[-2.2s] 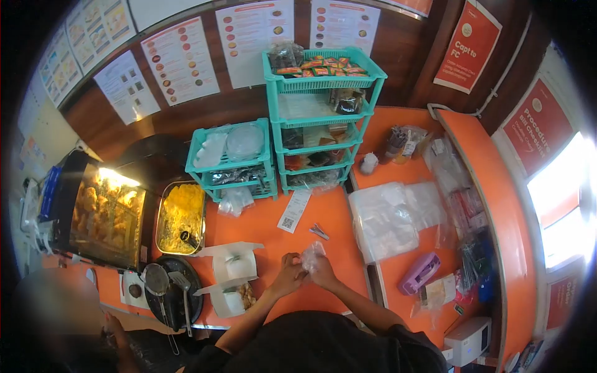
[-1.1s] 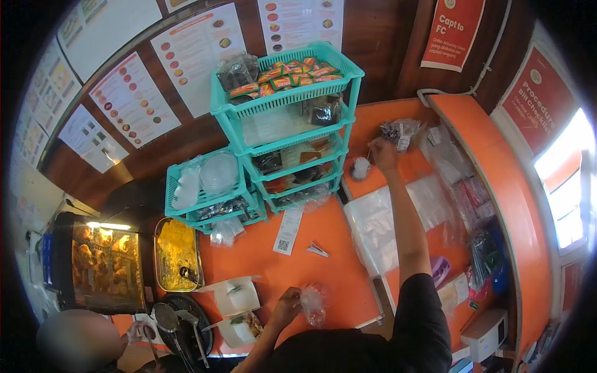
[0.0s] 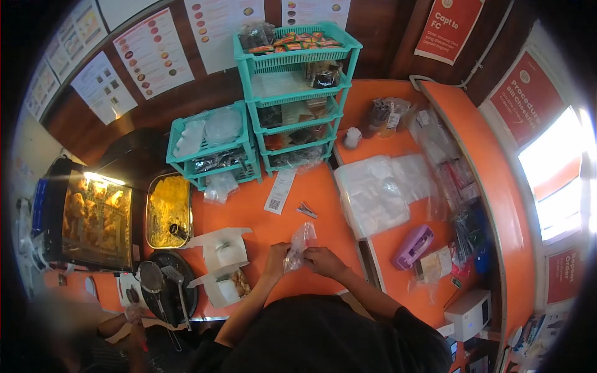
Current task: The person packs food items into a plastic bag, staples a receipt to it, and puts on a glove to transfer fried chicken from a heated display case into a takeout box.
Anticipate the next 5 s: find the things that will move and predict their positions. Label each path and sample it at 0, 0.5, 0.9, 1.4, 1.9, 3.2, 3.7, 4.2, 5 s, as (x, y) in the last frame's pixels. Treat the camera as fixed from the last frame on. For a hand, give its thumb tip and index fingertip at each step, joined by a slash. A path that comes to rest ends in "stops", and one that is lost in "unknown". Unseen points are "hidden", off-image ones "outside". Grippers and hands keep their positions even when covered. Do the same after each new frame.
clear plastic bag with food: (298, 247) (293, 242) (293, 240) (284, 249) (292, 259) (293, 259) (298, 259) (297, 261) (290, 252)

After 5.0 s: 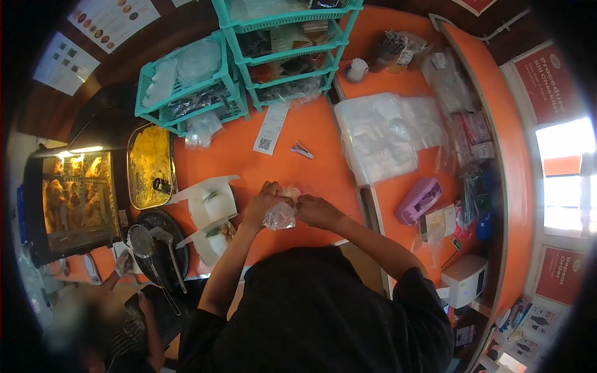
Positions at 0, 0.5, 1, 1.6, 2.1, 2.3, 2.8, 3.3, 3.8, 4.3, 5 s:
clear plastic bag with food: (282, 211) (272, 185) (272, 185) (272, 185) (279, 202) (274, 199) (254, 181) (260, 184) (259, 185) (261, 185) (264, 179)
paper receipt: (271, 129) (271, 129) (280, 125) (312, 171) (331, 181) (314, 198) (276, 205) (273, 212) stops
small stapler: (301, 150) (301, 150) (302, 146) (346, 159) (355, 179) (337, 189) (295, 197) (289, 190) (286, 187) (278, 187) (279, 192)
left hand: (283, 209)/(291, 201) (263, 142)/(257, 128) (271, 141)/(262, 135) (297, 190)/(291, 186) (255, 179)/(260, 190) (248, 177)/(255, 182) (257, 189)/(264, 182) (264, 202)/(263, 192) (256, 201)/(263, 196) (263, 199)/(264, 193) (265, 197)/(266, 188)
right hand: (299, 211)/(301, 208) (309, 160)/(308, 150) (304, 148)/(302, 138) (333, 147)/(326, 144) (330, 192)/(327, 170) (317, 207)/(311, 186) (280, 215)/(277, 187) (281, 200)/(274, 181) (280, 197)/(273, 187) (279, 192)/(269, 186) (276, 209)/(263, 194)

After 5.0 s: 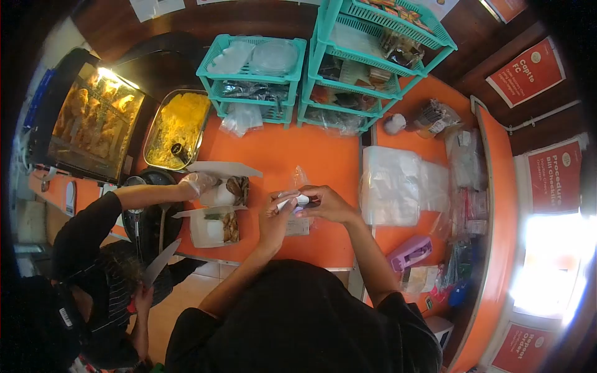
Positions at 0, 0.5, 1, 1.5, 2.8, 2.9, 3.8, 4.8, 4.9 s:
clear plastic bag with food: (299, 184) (304, 186) (302, 190) (303, 192) (301, 206) (301, 206) (269, 207) stops
paper receipt: (295, 216) (299, 222) (299, 224) (300, 224) (290, 213) (289, 214) (287, 246) (326, 213) (318, 211)
small stapler: (308, 200) (307, 203) (308, 207) (310, 206) (335, 187) (340, 178) (332, 167) stops
left hand: (294, 200)/(297, 193) (290, 199)/(300, 196) (297, 213)/(299, 205) (298, 209)/(301, 197) (277, 189)/(286, 197) (275, 190)/(283, 200) (301, 215)/(299, 218) (330, 205)/(327, 198) (325, 202)/(321, 200)
right hand: (299, 214)/(291, 197) (297, 216)/(292, 202) (298, 217)/(293, 203) (298, 215)/(293, 201) (324, 193)/(322, 182) (332, 180)/(331, 172) (335, 181)/(332, 181) (337, 212)/(330, 210) (331, 218)/(332, 218)

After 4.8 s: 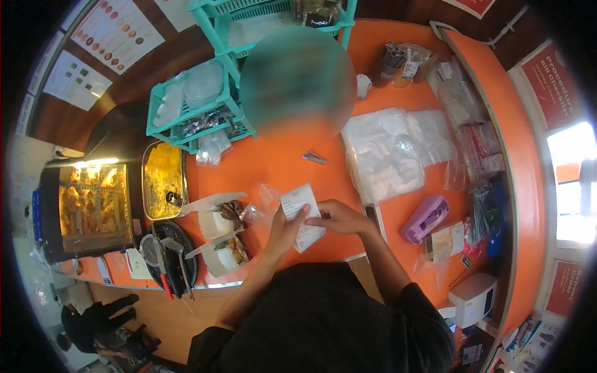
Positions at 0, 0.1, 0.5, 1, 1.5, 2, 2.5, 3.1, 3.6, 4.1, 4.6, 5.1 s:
paper receipt: (303, 216) (298, 215) (297, 216) (301, 224) (305, 225) (307, 226) (305, 224) (309, 227) (309, 231) (308, 231) (302, 228) (300, 231)
left hand: (305, 206)/(303, 199) (300, 204)/(299, 202) (286, 208)/(284, 202) (296, 223)/(294, 209) (300, 227)/(297, 215) (305, 228)/(298, 212) (300, 225)/(303, 213) (303, 227)/(305, 216) (302, 227)/(303, 215) (301, 228)/(301, 217) (299, 228)/(293, 216) (300, 228)/(292, 215)
right hand: (311, 214)/(306, 212) (313, 218)/(318, 215) (304, 224)/(303, 223) (308, 233)/(312, 232) (313, 237)/(320, 235) (322, 238)/(327, 235) (369, 91)/(369, 94) (425, 236)/(422, 237) (423, 240)/(419, 237) (414, 240)/(416, 243) (317, 216)/(316, 212) (298, 214)/(295, 203)

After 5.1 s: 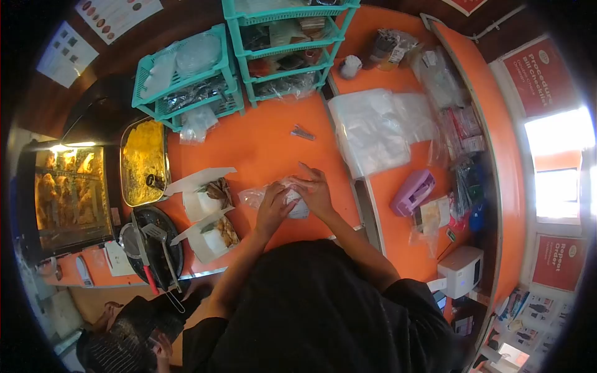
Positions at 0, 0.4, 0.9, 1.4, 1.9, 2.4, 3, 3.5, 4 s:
right hand: (293, 186)/(291, 175) (289, 173)/(289, 168) (381, 177)/(388, 177) (416, 200)/(410, 199) (405, 213)/(400, 211) (387, 212)/(385, 214) (299, 183)/(297, 178) (295, 182)/(299, 174) (292, 173)/(297, 166)

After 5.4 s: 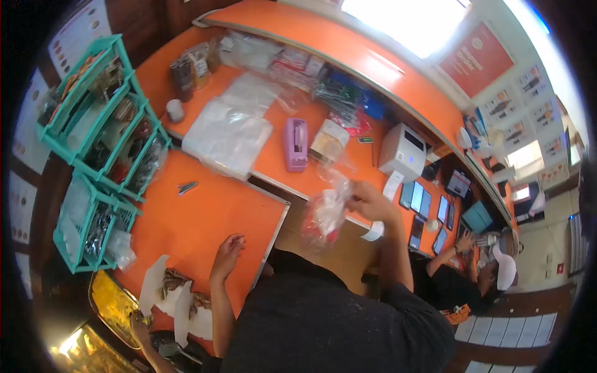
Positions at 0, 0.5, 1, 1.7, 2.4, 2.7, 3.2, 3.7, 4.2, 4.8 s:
clear plastic bag with food: (326, 213) (373, 156) (346, 160) hidden hidden hidden hidden hidden hidden hidden
left hand: (240, 237)/(242, 235) (240, 250)/(241, 246) (227, 288)/(233, 291) unknown
right hand: (349, 203)/(345, 200) (390, 149)/(388, 145) (295, 131)/(303, 117) (223, 299)/(225, 290) (239, 306)/(239, 298) (251, 312)/(247, 302) (281, 321)/(277, 311) (284, 346)/(282, 337) (293, 360)/(293, 352) outside

